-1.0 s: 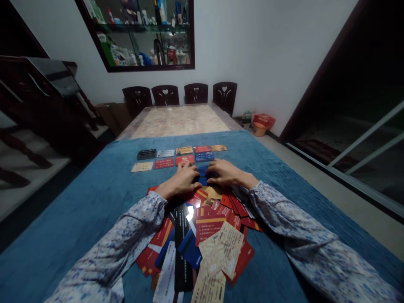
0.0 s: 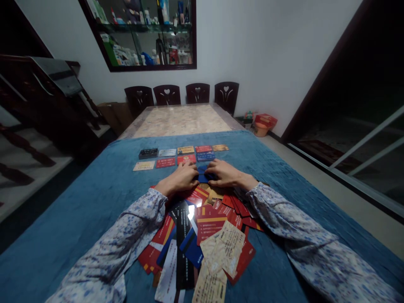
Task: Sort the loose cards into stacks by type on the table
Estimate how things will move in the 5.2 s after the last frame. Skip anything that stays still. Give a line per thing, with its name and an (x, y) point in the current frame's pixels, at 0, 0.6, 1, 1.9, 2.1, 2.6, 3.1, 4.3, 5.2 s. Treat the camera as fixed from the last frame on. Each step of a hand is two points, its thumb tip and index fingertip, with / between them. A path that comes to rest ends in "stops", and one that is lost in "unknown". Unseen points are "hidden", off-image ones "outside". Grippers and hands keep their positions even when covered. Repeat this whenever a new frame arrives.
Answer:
blue card: (203, 170) (203, 170) (205, 169) (204, 164) (205, 163) (202, 162) (203, 167) stops
left hand: (197, 182)/(197, 182) (197, 177)/(195, 182) (194, 172)/(195, 177) (194, 168)/(198, 169) (194, 169)/(198, 171) (197, 167)/(201, 166) (201, 170)/(203, 170) (195, 175)/(197, 165) (194, 176)/(198, 163)
right hand: (209, 183)/(204, 177) (208, 176)/(206, 178) (213, 173)/(211, 174) (212, 162)/(211, 162) (211, 160)/(209, 159) (212, 157)/(206, 157) (205, 166)/(203, 166) (212, 172)/(207, 163) (211, 175)/(206, 162)

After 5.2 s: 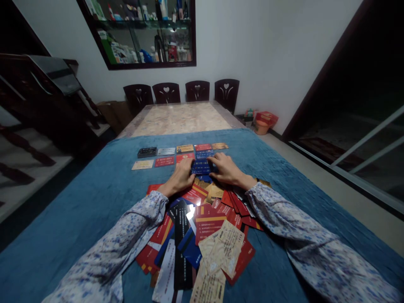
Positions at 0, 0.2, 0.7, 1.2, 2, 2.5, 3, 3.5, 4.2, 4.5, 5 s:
blue card: (201, 167) (201, 167) (202, 168) (205, 164) (205, 154) stops
left hand: (193, 175)/(197, 162) (193, 174)/(197, 162) (194, 175)/(196, 164) (196, 172)/(199, 162) (198, 160)/(198, 154) (199, 160)/(199, 154) (198, 160)/(199, 155) (199, 160)/(199, 156) (198, 160)/(201, 155) (197, 162)/(202, 157) (196, 173)/(204, 166)
right hand: (210, 174)/(205, 161) (210, 173)/(206, 161) (211, 173)/(206, 162) (214, 170)/(208, 161) (213, 158)/(210, 152) (213, 158)/(209, 153) (212, 159)/(209, 154) (213, 159)/(210, 155) (213, 159)/(209, 153) (215, 156)/(210, 149) (212, 164)/(209, 161)

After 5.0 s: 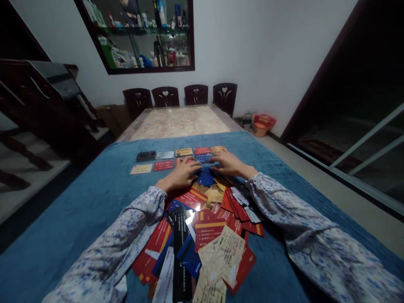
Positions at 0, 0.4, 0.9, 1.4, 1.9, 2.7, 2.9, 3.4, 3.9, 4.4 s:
blue card: (205, 178) (204, 178) (202, 178) (202, 177) (201, 176) (201, 174) (201, 174) (201, 172) (201, 168) (201, 167)
left hand: (195, 177)/(203, 170) (197, 178)/(205, 175) (195, 179)/(201, 174) (195, 180)/(198, 179) (195, 181)/(195, 183) (189, 174)/(199, 170) (190, 173)/(199, 170) (190, 172)/(197, 170) stops
right hand: (211, 168)/(208, 165) (207, 180)/(206, 174) (203, 184)/(203, 175) (205, 185)/(201, 177) (206, 183)/(202, 180) (211, 175)/(206, 176) (212, 174)/(207, 175) (211, 174)/(210, 174) (209, 168)/(205, 168) (207, 165)/(204, 164)

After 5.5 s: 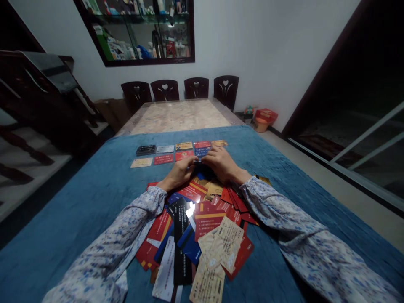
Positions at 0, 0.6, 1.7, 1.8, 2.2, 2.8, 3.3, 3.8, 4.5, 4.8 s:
blue card: (199, 163) (199, 163) (198, 162) (198, 162) (199, 162) (201, 158) (204, 154) stops
left hand: (193, 167)/(199, 161) (188, 165)/(195, 160) (191, 170)/(195, 157) (191, 170)/(195, 157) (192, 170)/(195, 157) (193, 166)/(196, 154) (194, 160)/(198, 152) (198, 158)/(199, 151) stops
right hand: (202, 162)/(200, 163) (207, 164)/(202, 158) (209, 168)/(202, 155) (209, 168)/(202, 155) (210, 167)/(204, 155) (211, 165)/(205, 153) (214, 159)/(206, 150) (214, 155)/(208, 149) stops

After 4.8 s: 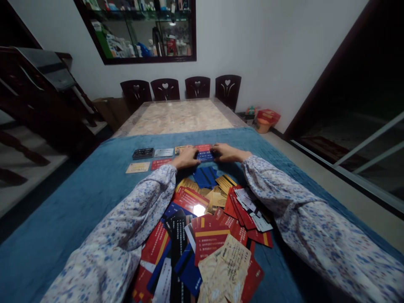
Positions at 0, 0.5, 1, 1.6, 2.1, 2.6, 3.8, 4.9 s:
gold card with black stripe: (225, 183) (225, 183) (225, 183) (225, 183) (225, 183) (224, 184) (216, 181) (208, 177)
left hand: (199, 162)/(199, 155) (199, 163)/(199, 158) (198, 163)/(200, 156) (200, 164)/(205, 158) (209, 174)/(216, 171) (214, 182)/(219, 181) (209, 181)/(207, 182) (197, 178)/(200, 179)
right hand: (215, 160)/(210, 155) (216, 161)/(209, 154) (216, 160)/(209, 154) (218, 162)/(209, 151) (225, 168)/(220, 165) (227, 177)/(221, 178) (215, 174)/(210, 175) (213, 185)/(210, 178)

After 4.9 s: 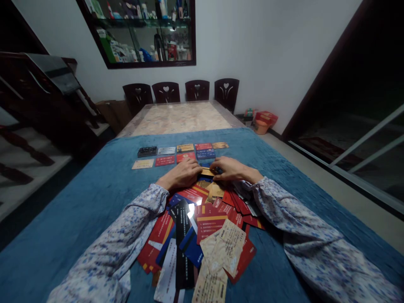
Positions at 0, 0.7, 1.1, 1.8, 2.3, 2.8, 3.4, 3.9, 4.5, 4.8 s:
gold card with black stripe: (208, 173) (208, 168) (208, 166) (208, 161) (207, 160) (203, 161) (203, 164) stops
left hand: (197, 173)/(201, 174) (196, 168)/(199, 172) (197, 167)/(201, 169) (198, 168)/(202, 168) (198, 167)/(202, 166) (199, 165)/(203, 161) (195, 168)/(201, 161) stops
right hand: (213, 179)/(210, 174) (220, 171)/(213, 172) (219, 169)/(215, 172) (216, 162)/(216, 164) (214, 159)/(211, 158) (208, 160)/(206, 161) (211, 164)/(207, 161) (214, 166)/(208, 161) (212, 171)/(207, 161) (212, 171)/(207, 160)

